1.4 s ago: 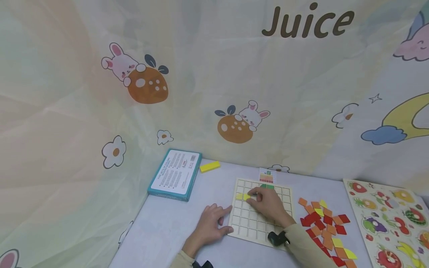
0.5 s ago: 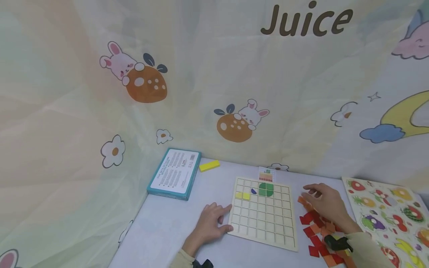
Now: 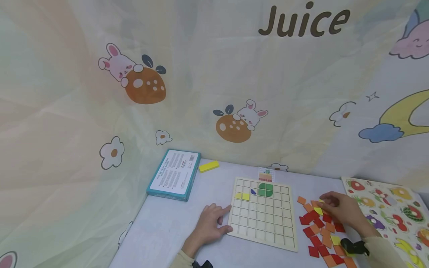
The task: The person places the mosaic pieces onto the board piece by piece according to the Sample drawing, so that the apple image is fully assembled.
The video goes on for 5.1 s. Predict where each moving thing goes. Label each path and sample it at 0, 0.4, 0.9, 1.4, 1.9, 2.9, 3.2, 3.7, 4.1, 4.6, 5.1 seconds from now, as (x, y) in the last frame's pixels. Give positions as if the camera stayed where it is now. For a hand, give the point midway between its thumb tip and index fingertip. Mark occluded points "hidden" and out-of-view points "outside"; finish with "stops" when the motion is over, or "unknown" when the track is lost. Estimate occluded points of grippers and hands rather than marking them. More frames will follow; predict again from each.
yellow square tile: (323, 202) (323, 203) (319, 195) (278, 195) (258, 197) (253, 198) stops
right hand: (322, 203) (323, 203) (316, 195) (280, 198) (259, 200) (257, 201) (257, 201) (296, 200) (321, 213) (320, 215) (317, 211)

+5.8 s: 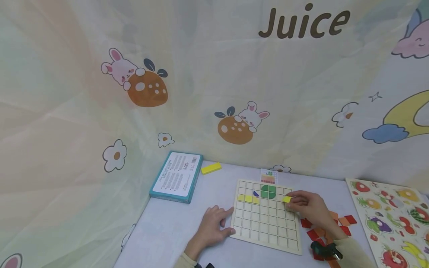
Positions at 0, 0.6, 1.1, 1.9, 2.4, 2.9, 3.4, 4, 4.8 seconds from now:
yellow square tile: (287, 199) (265, 201) stops
yellow square tile: (341, 243) (341, 243) (341, 243) (341, 243) (341, 243) (341, 245) (340, 238) (310, 210) (274, 203)
right hand: (289, 202) (267, 203) (269, 203) (294, 205) (335, 235) (339, 246) (337, 239) (312, 210) (276, 206)

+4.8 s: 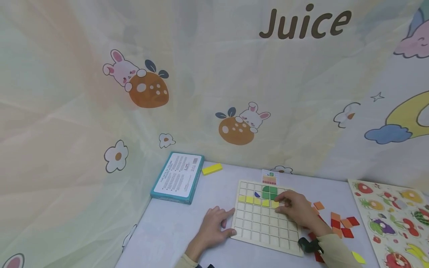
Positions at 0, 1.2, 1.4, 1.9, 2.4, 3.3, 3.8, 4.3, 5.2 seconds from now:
yellow square tile: (358, 258) (358, 258) (358, 258) (357, 255) (349, 255) (327, 224) (295, 206) (284, 205) (282, 205)
right hand: (278, 207) (288, 208) (309, 218) (353, 257) (351, 261) (328, 227) (296, 208) (285, 208) (285, 208)

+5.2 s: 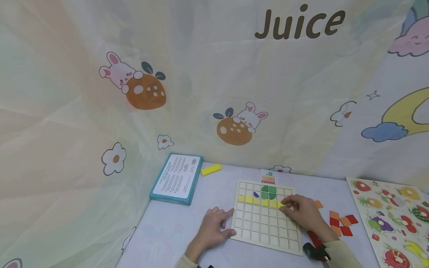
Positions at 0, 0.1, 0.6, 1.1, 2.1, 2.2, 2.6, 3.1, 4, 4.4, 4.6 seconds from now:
orange square tile: (345, 221) (345, 221) (345, 221) (345, 221) (345, 221) (346, 224) (347, 225) (349, 227) (319, 209) (286, 212) (284, 214)
right hand: (284, 208) (284, 207) (315, 199) (325, 204) (351, 228) (351, 229) (351, 230) (350, 229) (322, 209) (289, 214) (285, 216)

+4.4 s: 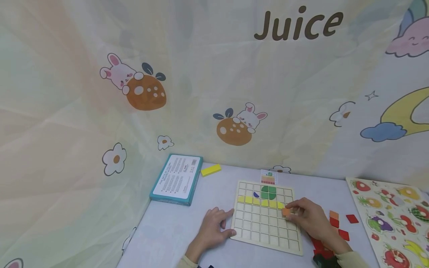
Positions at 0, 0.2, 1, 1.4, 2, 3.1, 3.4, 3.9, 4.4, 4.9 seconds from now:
orange square tile: (334, 215) (334, 215) (334, 215) (334, 215) (334, 216) (311, 211) (296, 218) (286, 222) stops
right hand: (289, 214) (285, 216) (286, 216) (303, 211) (334, 216) (314, 211) (298, 221) (287, 225) stops

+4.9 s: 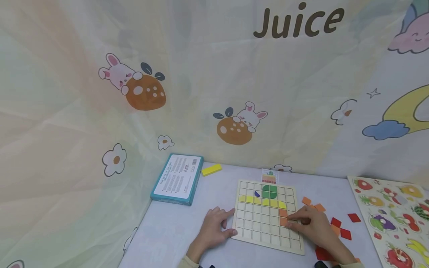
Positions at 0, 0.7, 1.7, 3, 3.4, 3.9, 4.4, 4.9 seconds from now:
orange square tile: (306, 200) (306, 201) (304, 197) (274, 211) stops
right hand: (290, 222) (309, 202) (307, 197) (276, 213) (278, 212) (310, 202) (325, 210) (323, 204)

